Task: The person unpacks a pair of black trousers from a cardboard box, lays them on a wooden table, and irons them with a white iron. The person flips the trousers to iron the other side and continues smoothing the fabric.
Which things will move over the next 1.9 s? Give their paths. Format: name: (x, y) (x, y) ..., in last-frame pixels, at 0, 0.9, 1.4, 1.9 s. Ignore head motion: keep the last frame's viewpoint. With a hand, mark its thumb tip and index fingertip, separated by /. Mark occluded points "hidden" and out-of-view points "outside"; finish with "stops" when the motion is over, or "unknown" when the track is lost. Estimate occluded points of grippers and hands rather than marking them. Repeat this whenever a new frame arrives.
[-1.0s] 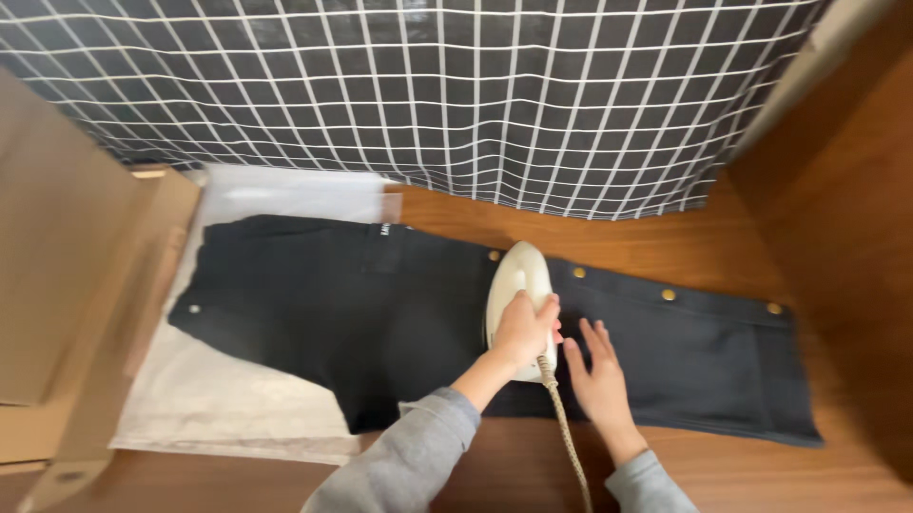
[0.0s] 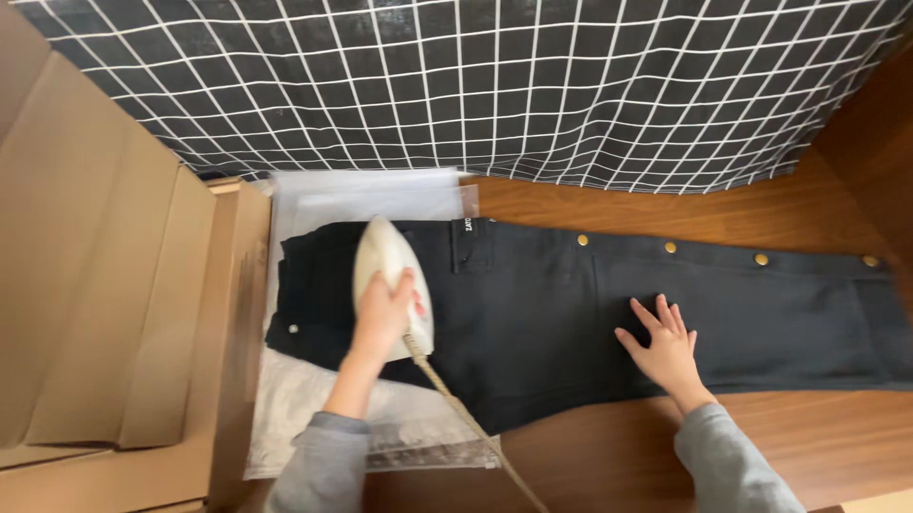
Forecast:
white corded iron: (391, 288) (302, 308) (432, 360) (572, 382)
left hand: (419, 272)/(404, 286) (283, 343)/(276, 335) (374, 335)/(366, 315) (484, 355)/(463, 321)
right hand: (616, 333)/(631, 302) (299, 331)/(310, 310) (435, 377)/(437, 363) (590, 406)/(587, 421)

